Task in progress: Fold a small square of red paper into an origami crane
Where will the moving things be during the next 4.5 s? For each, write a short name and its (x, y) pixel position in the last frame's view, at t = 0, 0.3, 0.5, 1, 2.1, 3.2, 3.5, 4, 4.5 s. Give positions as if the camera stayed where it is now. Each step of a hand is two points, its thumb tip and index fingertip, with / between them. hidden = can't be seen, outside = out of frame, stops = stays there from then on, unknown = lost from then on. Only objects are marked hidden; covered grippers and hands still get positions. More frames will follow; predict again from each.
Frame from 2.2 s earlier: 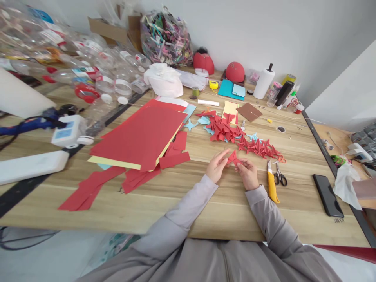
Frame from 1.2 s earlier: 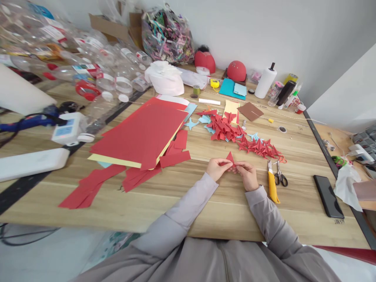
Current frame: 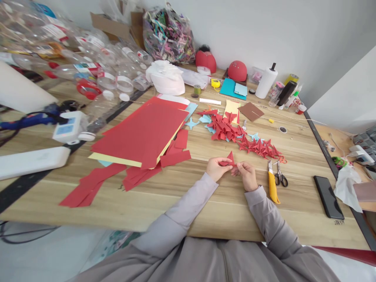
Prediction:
left hand: (233, 167)/(232, 161) (234, 168)/(233, 162) (233, 165)/(233, 162) (234, 166)/(232, 163) (234, 165)/(232, 161) (233, 164)/(229, 156) (232, 162)/(228, 154) (233, 162)/(230, 156) (231, 160)/(232, 158)

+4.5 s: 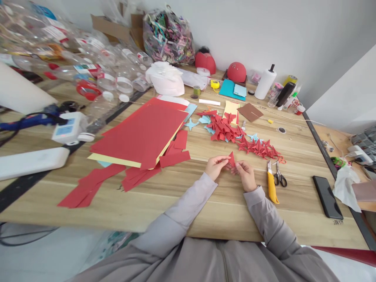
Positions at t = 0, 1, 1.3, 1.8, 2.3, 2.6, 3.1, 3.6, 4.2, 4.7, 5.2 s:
left hand: (231, 161)/(232, 158) (232, 162)/(231, 164) (235, 166)/(233, 169) (235, 169)/(232, 167) (236, 169)/(234, 169) (235, 164)/(235, 166) (235, 164)/(235, 166) (235, 170)/(237, 160) (233, 168)/(236, 167) (231, 168)/(234, 168) (233, 167)/(228, 167)

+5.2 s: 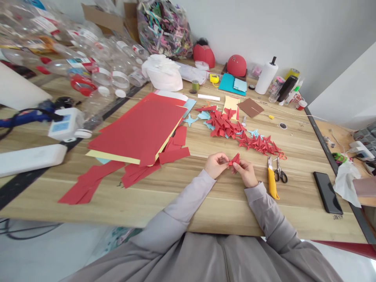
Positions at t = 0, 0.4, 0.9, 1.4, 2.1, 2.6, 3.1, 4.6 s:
left hand: (233, 163)/(228, 163) (234, 163)/(227, 162) (231, 156)/(230, 159) (234, 162)/(230, 160) (233, 158)/(231, 165) (235, 166)/(235, 162) (229, 160)/(234, 161) (231, 164)/(234, 165)

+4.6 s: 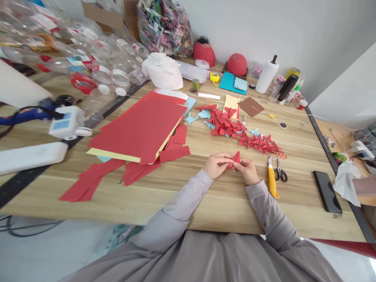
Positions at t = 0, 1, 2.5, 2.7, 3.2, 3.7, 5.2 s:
left hand: (231, 162)/(235, 163) (231, 156)/(233, 157) (236, 166)/(233, 159) (237, 168)/(234, 161) (237, 167)/(235, 159) (236, 165)/(234, 159) (234, 161)/(230, 159)

